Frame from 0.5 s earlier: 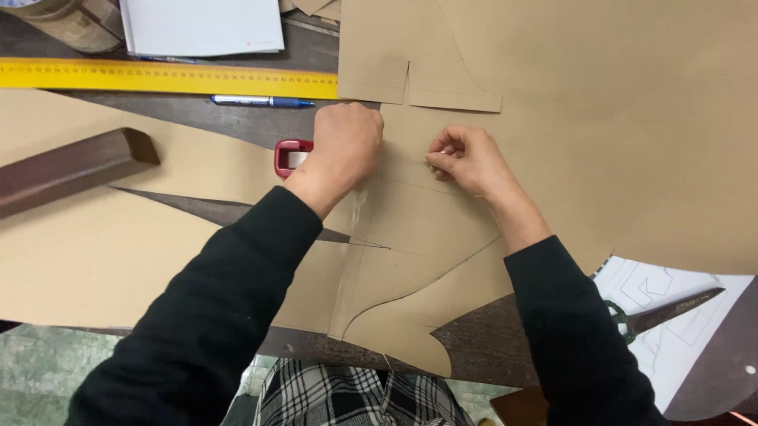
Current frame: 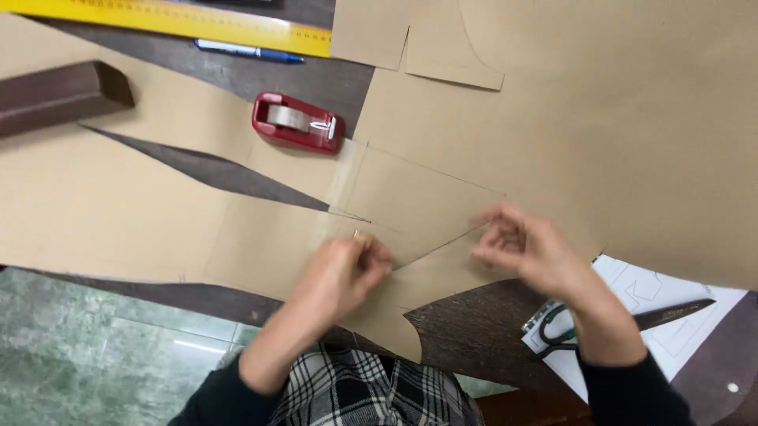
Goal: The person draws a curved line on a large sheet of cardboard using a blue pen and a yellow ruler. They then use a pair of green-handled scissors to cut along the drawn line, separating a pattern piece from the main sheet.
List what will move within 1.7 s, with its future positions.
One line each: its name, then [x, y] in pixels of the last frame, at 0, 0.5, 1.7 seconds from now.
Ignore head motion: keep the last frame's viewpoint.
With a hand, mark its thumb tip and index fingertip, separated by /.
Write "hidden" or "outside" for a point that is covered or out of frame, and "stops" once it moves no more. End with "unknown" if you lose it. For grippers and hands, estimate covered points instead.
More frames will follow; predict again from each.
strip of clear tape: [434, 256] [442, 307] [425, 279]
left hand: [385, 269]/[383, 263] [409, 324]/[402, 327] [388, 292]/[384, 293]
right hand: [475, 256]/[469, 229] [480, 302]/[481, 301] [460, 274]/[459, 263]

